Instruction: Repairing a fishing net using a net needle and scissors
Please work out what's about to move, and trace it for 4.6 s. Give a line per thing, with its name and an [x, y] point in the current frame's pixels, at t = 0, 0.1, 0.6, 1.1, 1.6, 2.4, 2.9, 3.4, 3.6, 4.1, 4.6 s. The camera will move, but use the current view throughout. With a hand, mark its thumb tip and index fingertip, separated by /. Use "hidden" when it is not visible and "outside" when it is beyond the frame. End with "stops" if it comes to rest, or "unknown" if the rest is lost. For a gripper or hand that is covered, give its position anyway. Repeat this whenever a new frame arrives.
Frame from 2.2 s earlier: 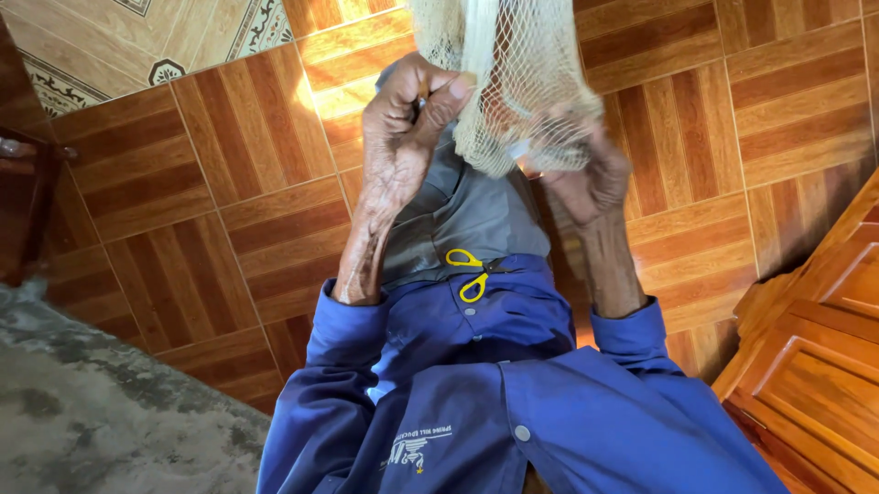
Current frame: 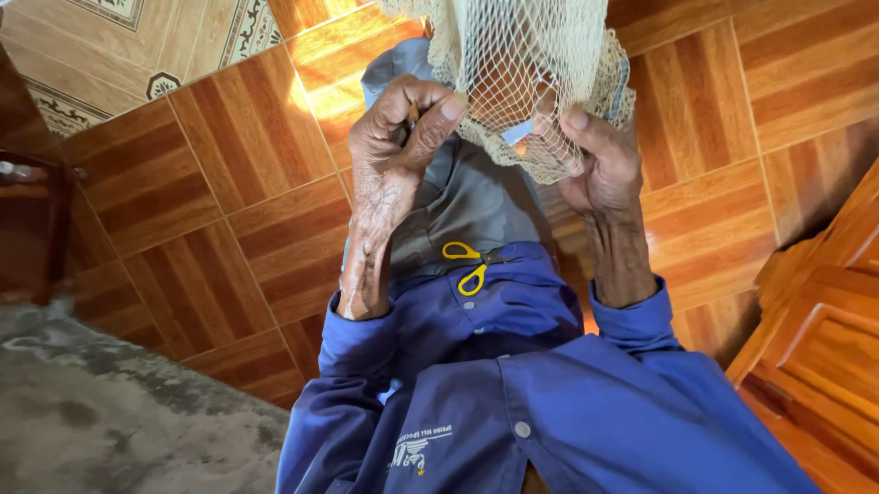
white fishing net: [529, 75] [530, 79] [533, 78] [530, 80] [531, 80] [549, 75] [543, 69] [548, 80] [548, 81] [549, 79] [554, 86]
thin wooden net needle: [412, 115] [413, 116] [421, 113] [420, 107] [419, 109] [423, 138] [522, 161] [457, 146] hidden hidden hidden
left hand: [455, 105]/[447, 119] [458, 105]/[451, 117] [468, 106]/[461, 116] [466, 101]/[461, 112] [464, 102]/[458, 112] [482, 130]/[473, 131] [551, 145]/[565, 119] [515, 124]/[509, 125] [472, 136]/[471, 142] [467, 211]/[461, 209] [464, 209]/[464, 197]
right hand: [568, 123]/[541, 113] [570, 122]/[546, 106] [577, 127]/[566, 126] [577, 122]/[566, 122] [573, 120]/[548, 108] [584, 117]/[573, 115] [572, 127]/[566, 113] [579, 121]/[566, 119] [583, 117]/[564, 113] [592, 109]/[567, 99] [599, 115]/[576, 98]

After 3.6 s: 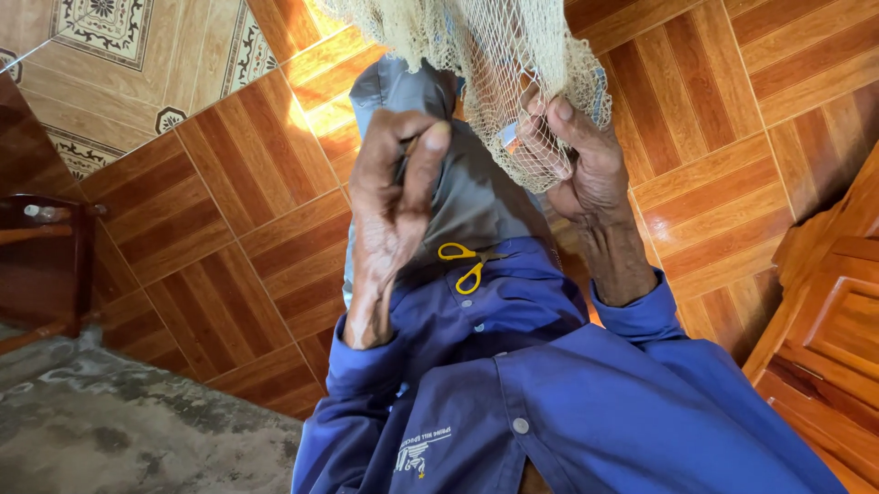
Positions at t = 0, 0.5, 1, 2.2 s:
yellow-handled scissors: [472, 263] [472, 263] [472, 263] [466, 301]
left hand: [437, 138]/[438, 143] [458, 212]/[452, 210] [454, 210]/[454, 199] [450, 307]/[480, 276]
right hand: [556, 108]/[538, 106] [564, 100]/[540, 92] [571, 105]/[548, 91] [565, 105]/[548, 94]

